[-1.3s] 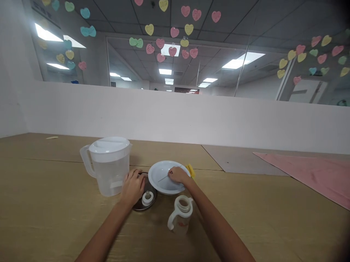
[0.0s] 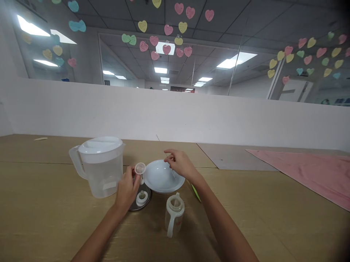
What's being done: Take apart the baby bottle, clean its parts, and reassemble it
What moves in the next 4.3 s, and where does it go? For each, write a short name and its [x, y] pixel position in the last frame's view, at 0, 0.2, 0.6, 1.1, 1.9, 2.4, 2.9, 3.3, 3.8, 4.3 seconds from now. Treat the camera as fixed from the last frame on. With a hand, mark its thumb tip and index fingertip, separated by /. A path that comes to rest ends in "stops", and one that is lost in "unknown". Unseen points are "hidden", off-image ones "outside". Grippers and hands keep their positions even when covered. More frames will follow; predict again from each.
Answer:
thin wire straw brush: [165, 149] [167, 148] [162, 156] [160, 158] [159, 161] [154, 167] [152, 173] hidden hidden hidden
translucent straw insert with round top: [140, 169] [147, 174] [151, 180] [152, 179] [152, 179] [152, 179] [155, 181] [153, 182] [157, 184] [156, 186]
left hand: [138, 172]/[138, 172] [145, 176]/[146, 176] [152, 183]/[153, 181] [152, 182]/[153, 180] [152, 182]/[153, 182] [153, 182]/[154, 180] [157, 183]/[159, 183] [155, 181]/[158, 183] [159, 186]/[162, 184] [157, 187]/[162, 187]
right hand: [169, 160]/[164, 151] [165, 159]/[162, 157] [157, 165]/[155, 165] [158, 168]/[153, 171] [157, 169]/[152, 173] [155, 173]/[149, 178] [157, 178]/[151, 182] [154, 179]/[152, 182] [152, 170]/[159, 184] [149, 176]/[158, 189]

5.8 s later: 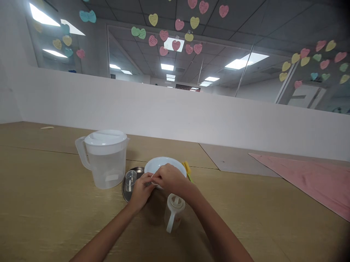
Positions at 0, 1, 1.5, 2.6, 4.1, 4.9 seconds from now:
thin wire straw brush: hidden [164, 168] [166, 163] hidden [160, 175] [160, 175]
translucent straw insert with round top: [156, 184] [159, 179] [156, 177] [157, 178] [171, 152] [168, 160]
baby bottle with white handles: [174, 210] [174, 210] [174, 210] [174, 210] [175, 209] [170, 201]
left hand: [157, 182]/[158, 187] [160, 180]/[162, 183] [160, 179]/[161, 182] [160, 183]/[163, 182] [174, 217]/[178, 196] [165, 203]/[167, 189]
right hand: [154, 178]/[160, 186] [166, 154]/[170, 166] [178, 144]/[179, 153] [167, 175]/[162, 165] [166, 155]/[167, 161] [165, 169]/[167, 173]

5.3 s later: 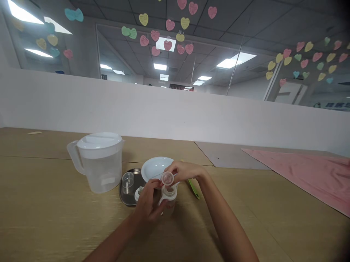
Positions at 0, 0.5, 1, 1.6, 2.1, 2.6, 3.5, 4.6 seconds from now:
translucent straw insert with round top: [167, 178] [166, 186] [168, 188] [168, 188] [168, 188] [168, 188] hidden hidden
white bottle collar with nipple: [139, 194] [141, 191] [142, 190] [153, 172] [160, 169] [163, 172] [168, 179] [170, 187]
left hand: [163, 200]/[162, 186] [144, 183]/[144, 186] [140, 179]/[136, 187] [146, 180]/[147, 175] [150, 182]/[153, 180] [152, 182]/[153, 178] [170, 201]/[164, 176] [167, 200]/[164, 183]
right hand: [168, 189]/[163, 185] [173, 181]/[161, 176] [171, 177]/[161, 172] [146, 185]/[141, 169] [156, 180]/[152, 168] [160, 184]/[157, 173] [167, 179]/[165, 177] [166, 180]/[169, 175]

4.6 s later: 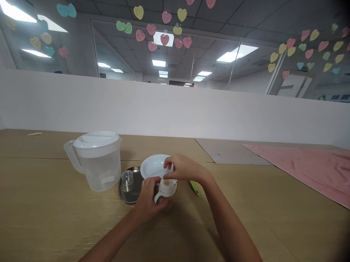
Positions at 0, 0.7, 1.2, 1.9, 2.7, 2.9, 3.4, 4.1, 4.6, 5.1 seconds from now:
clear bottle cap: [127, 179] [127, 179] [127, 179] [127, 179] [133, 168] [145, 170] [164, 175] [165, 179] stops
left hand: [167, 198]/[163, 181] [167, 199]/[163, 181] [168, 198]/[164, 176] [169, 198]/[165, 177] [136, 171]/[134, 160] [144, 176]/[141, 168] [170, 202]/[163, 173] [170, 198]/[167, 184] [171, 204]/[165, 179] [171, 203]/[169, 186]
right hand: [164, 178]/[167, 173] [162, 187]/[160, 176] [163, 188]/[161, 178] [161, 184]/[161, 176] [156, 172]/[160, 163] [147, 178]/[141, 161] [169, 175]/[161, 171] [167, 189]/[161, 179] [171, 189]/[164, 166] [166, 194]/[158, 175]

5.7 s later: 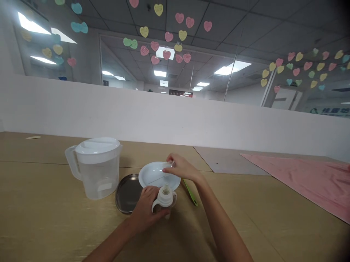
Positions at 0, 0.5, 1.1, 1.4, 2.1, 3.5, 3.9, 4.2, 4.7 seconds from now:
translucent straw insert with round top: hidden hidden hidden hidden hidden hidden [166, 183] [163, 173] [156, 176]
white bottle collar with nipple: [165, 194] [165, 194] [161, 195] [161, 195] [162, 195] [166, 193] [167, 172] [166, 162] [161, 169]
left hand: [169, 211]/[166, 194] [169, 211]/[167, 193] [168, 208]/[167, 196] [167, 209]/[164, 190] [167, 207]/[167, 191] [167, 206]/[167, 186] [166, 207]/[165, 184] [158, 197]/[156, 179] [155, 192]/[158, 183]
right hand: [164, 173]/[166, 164] [159, 174]/[165, 184] [160, 198]/[162, 194] [159, 199]/[158, 190] [163, 195]/[165, 194] [171, 182]/[170, 184] [172, 163]/[171, 164] [171, 154]/[171, 155] [163, 162]/[165, 163]

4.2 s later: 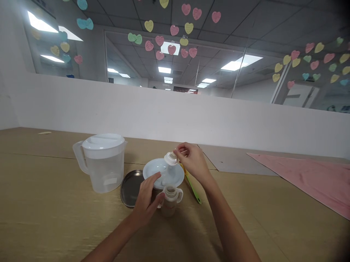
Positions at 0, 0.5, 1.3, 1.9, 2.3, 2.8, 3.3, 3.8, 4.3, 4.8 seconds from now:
translucent straw insert with round top: [168, 170] [161, 173] [159, 175] [156, 177] [156, 182] [151, 176] hidden hidden hidden hidden
white bottle collar with nipple: [171, 159] [165, 166] [174, 166] [171, 167] [170, 168] [170, 167] [169, 167] [169, 168] [164, 171] [147, 178]
left hand: [162, 193]/[161, 176] [159, 188]/[163, 180] [159, 188]/[164, 180] [157, 183]/[162, 178] [158, 186]/[162, 182] [159, 187]/[161, 175] [160, 186]/[159, 175] [159, 186]/[158, 175] [157, 183]/[156, 169] [151, 182]/[147, 170]
right hand: [176, 151]/[176, 152] [168, 159]/[169, 160] [179, 159]/[179, 160] [176, 160]/[176, 161] [175, 160]/[175, 161] [175, 160]/[175, 161] [175, 161]/[174, 162] [174, 161]/[174, 162] [168, 164]/[168, 165] [147, 174]/[155, 177]

